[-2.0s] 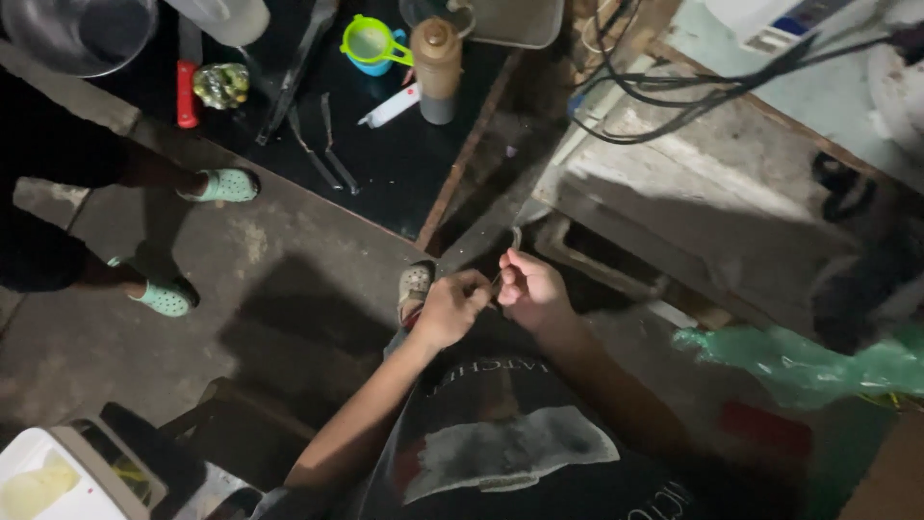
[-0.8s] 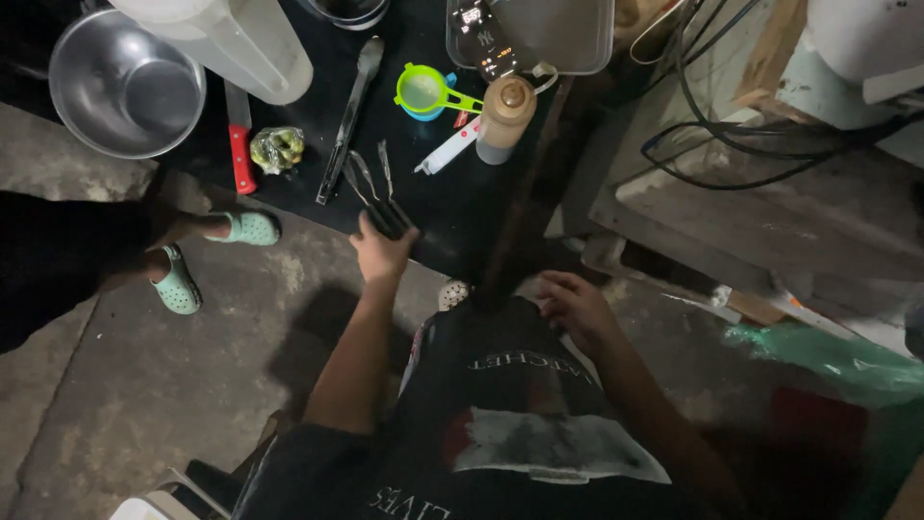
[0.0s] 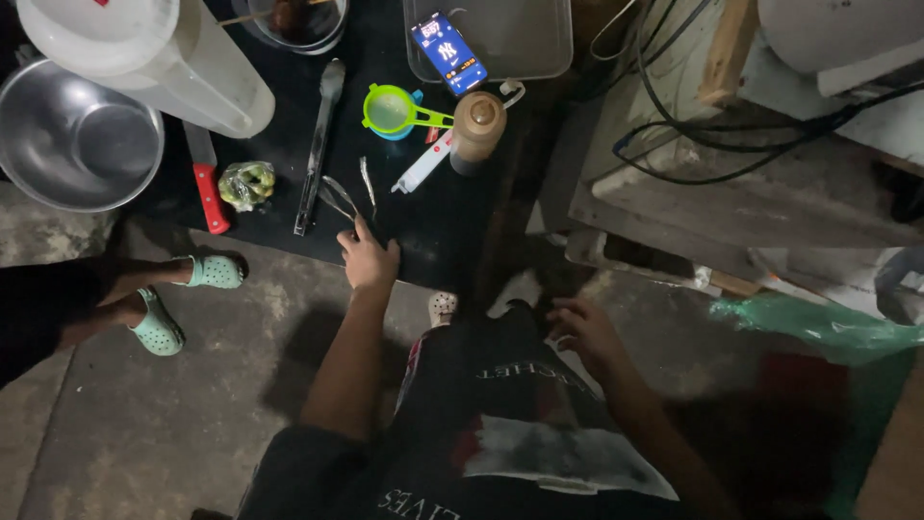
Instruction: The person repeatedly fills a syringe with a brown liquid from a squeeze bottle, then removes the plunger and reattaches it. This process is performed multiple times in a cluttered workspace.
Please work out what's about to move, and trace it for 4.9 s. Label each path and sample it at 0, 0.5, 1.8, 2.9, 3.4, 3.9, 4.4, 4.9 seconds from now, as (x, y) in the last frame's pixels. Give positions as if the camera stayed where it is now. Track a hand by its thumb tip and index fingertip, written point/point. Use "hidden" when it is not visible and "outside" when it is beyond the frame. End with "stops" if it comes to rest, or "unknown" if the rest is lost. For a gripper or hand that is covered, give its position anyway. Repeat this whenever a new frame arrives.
long white packet of plastic bags with red label: (424, 165) (424, 165) (464, 309) (489, 388) (487, 393) (485, 372) (410, 289) (323, 141)
clear narrow plastic tube bag: hidden hidden hidden hidden hidden (508, 345) (605, 283) (676, 320)
left hand: (394, 243)/(357, 217) (405, 211)/(389, 188) (450, 313)/(453, 306) (505, 400)/(504, 410) (496, 414)/(501, 411) (484, 370)/(497, 395) (376, 259)/(391, 260) (261, 131)/(270, 121)
right hand: (562, 311)/(556, 304) (580, 327)/(576, 322) (486, 325)/(481, 287) (492, 398)/(486, 400) (491, 390)/(505, 378) (537, 307)/(546, 306) (688, 264)/(689, 277) (704, 328)/(711, 331)

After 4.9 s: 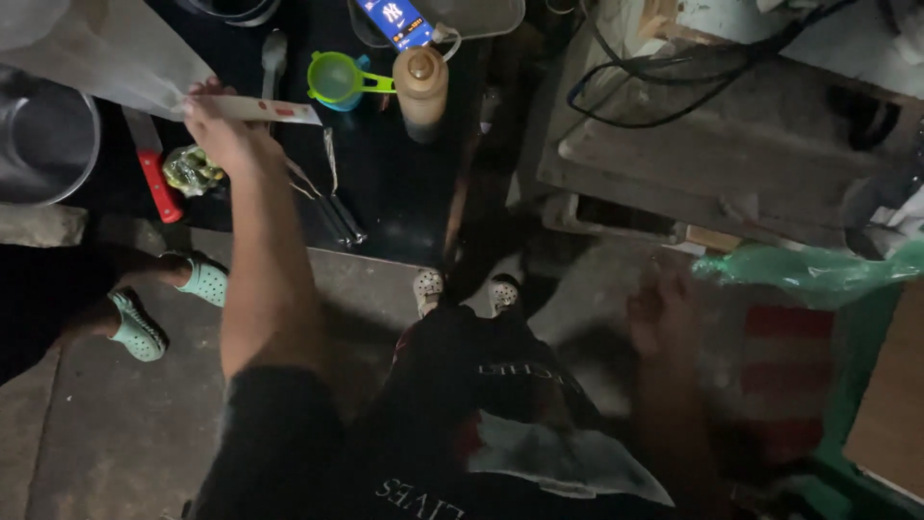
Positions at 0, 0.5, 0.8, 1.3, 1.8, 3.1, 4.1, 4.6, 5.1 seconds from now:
squeeze bottle of brown sauce: (422, 92) (422, 92) (422, 92) (422, 92) (422, 92) (422, 92) (424, 99) (456, 136) (639, 214)
long white packet of plastic bags with red label: (260, 110) (266, 129) stops
clear narrow plastic tube bag: (635, 267) (581, 281) (551, 309) (504, 354) (514, 346) (453, 305) hidden hidden (544, 426)
left hand: (189, 102)/(197, 90) (350, 188)/(362, 184) (484, 277)/(502, 289) (438, 296)/(463, 299) (518, 331)/(530, 381) (449, 302)/(456, 312) unknown
right hand: (663, 272)/(669, 275) (620, 261)/(617, 270) (503, 320)/(510, 320) (523, 399)/(527, 390) (549, 316)/(533, 311) (493, 262)/(480, 251) (405, 123)/(437, 57) (438, 161)/(471, 98) (602, 253)/(620, 174)

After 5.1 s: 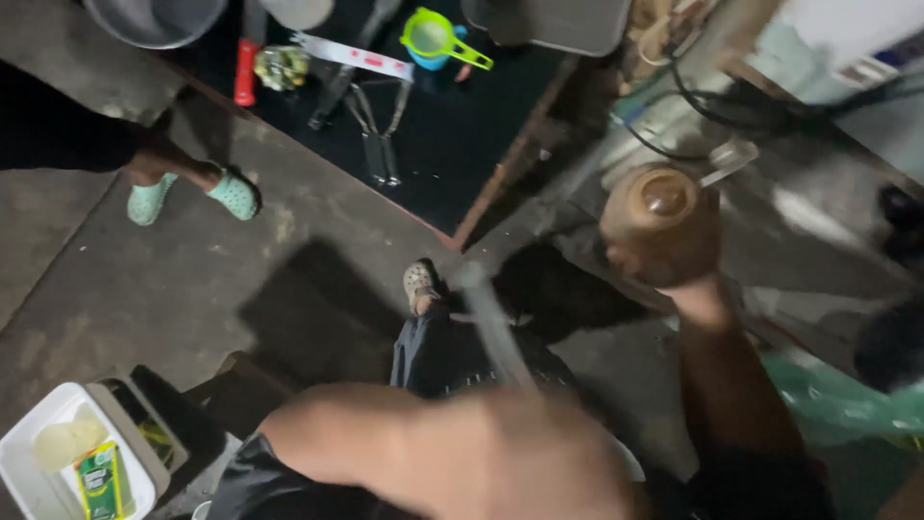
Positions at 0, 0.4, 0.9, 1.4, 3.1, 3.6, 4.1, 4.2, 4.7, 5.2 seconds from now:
squeeze bottle of brown sauce: (657, 220) (688, 321) (704, 341) (807, 375) hidden hidden (576, 46) (543, 44) (507, 86) (507, 75)
clear narrow plastic tube bag: (495, 332) (598, 326) (477, 351) (635, 323) (630, 217) (504, 214) (457, 70) (433, 57) (345, 76) (331, 66)
left hand: outside (611, 353)/(586, 315) (611, 340)/(589, 333) (647, 336)/(623, 334) (651, 244)/(621, 258) (548, 154)/(540, 175) (454, 85)/(457, 98) (430, 70)/(431, 87) (366, 126)/(370, 67) (306, 52)/(340, 46)
right hand: (610, 246)/(652, 177) (671, 353)/(702, 269) (689, 364)/(699, 283) (782, 343)/(711, 274) unknown

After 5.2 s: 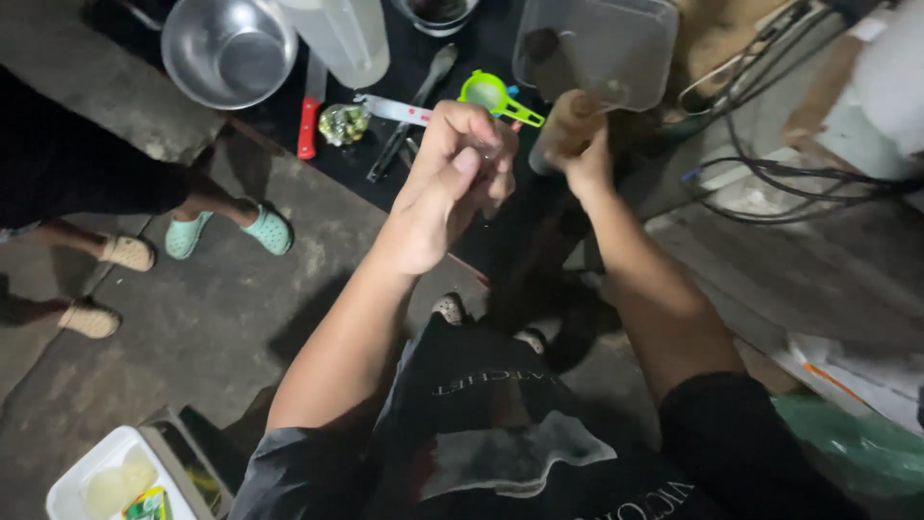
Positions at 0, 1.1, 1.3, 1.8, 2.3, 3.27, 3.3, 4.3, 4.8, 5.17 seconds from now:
squeeze bottle of brown sauce: (564, 130) (607, 158) stops
clear narrow plastic tube bag: (488, 166) (700, 280) (730, 329) (743, 324) (841, 377) (800, 345) (806, 362) (791, 350) (793, 335) (719, 341)
left hand: (474, 158)/(492, 147) (754, 236)/(746, 222) (853, 307)/(818, 288) (902, 339)/(876, 316) outside outside outside outside/(877, 309) (877, 254)/(801, 257) (662, 354)/(685, 376)
right hand: (545, 157)/(595, 109) (685, 232)/(667, 239) (713, 276)/(690, 286) (683, 295)/(675, 318) (871, 405)/(759, 279) (705, 368)/(665, 351) (712, 379)/(667, 358) (713, 384)/(672, 378) (749, 436)/(700, 416) (824, 434)/(763, 423)

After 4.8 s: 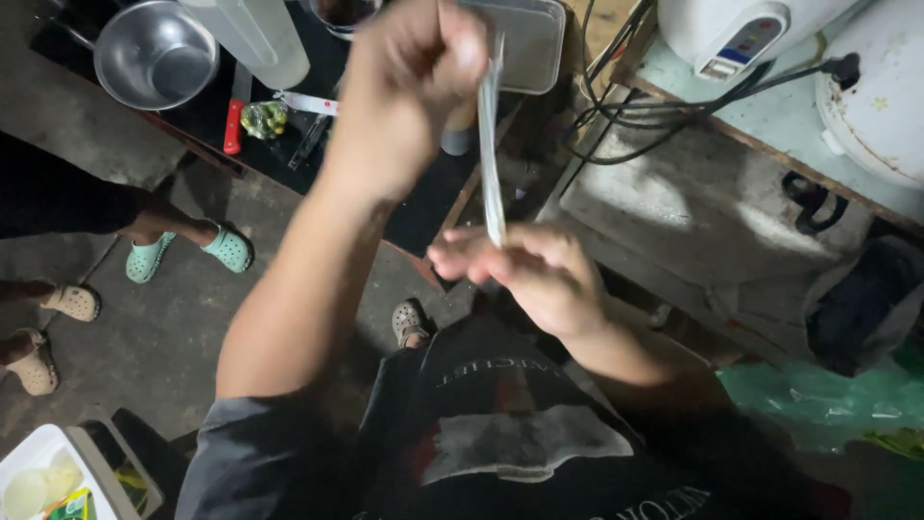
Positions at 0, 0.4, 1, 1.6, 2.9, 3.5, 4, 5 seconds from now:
clear narrow plastic tube bag: (491, 159) (539, 240) (558, 259) (566, 288) (551, 303) (528, 277) (526, 258) (506, 319)
left hand: (487, 53)/(471, 84) (511, 271)/(537, 292) (533, 297)/(535, 293) (532, 316)/(534, 312) (535, 326)/(538, 320) (550, 328)/(536, 312) (514, 304)/(521, 295) (513, 325)/(521, 336)
right hand: (495, 270)/(466, 265) (598, 289)/(561, 295) (590, 234)/(568, 235) (602, 262)/(580, 265) (575, 283)/(556, 291) (530, 293)/(522, 298) (508, 297)/(510, 291) (523, 340)/(509, 321)

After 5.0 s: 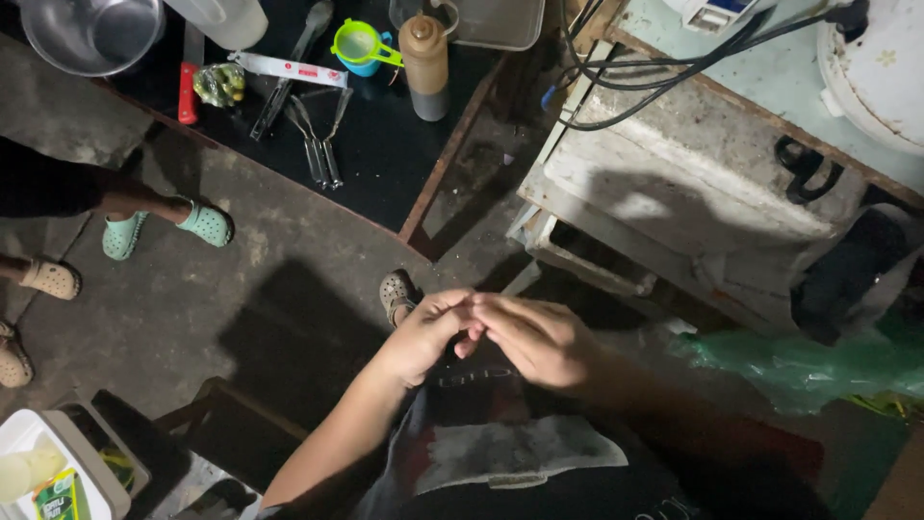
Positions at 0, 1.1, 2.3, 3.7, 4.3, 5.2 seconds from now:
clear narrow plastic tube bag: (471, 306) (486, 333) (480, 317) (488, 324) (469, 302) (487, 299)
left hand: (480, 311)/(489, 322) (483, 344)/(479, 328) (466, 329)/(471, 313) (486, 332)/(483, 330) (460, 311)/(465, 294) (489, 313)/(496, 323)
right hand: (488, 328)/(471, 311) (501, 325)/(499, 333) (495, 313)/(495, 324) (498, 318)/(499, 340) (482, 317)/(486, 336) (500, 318)/(493, 275)

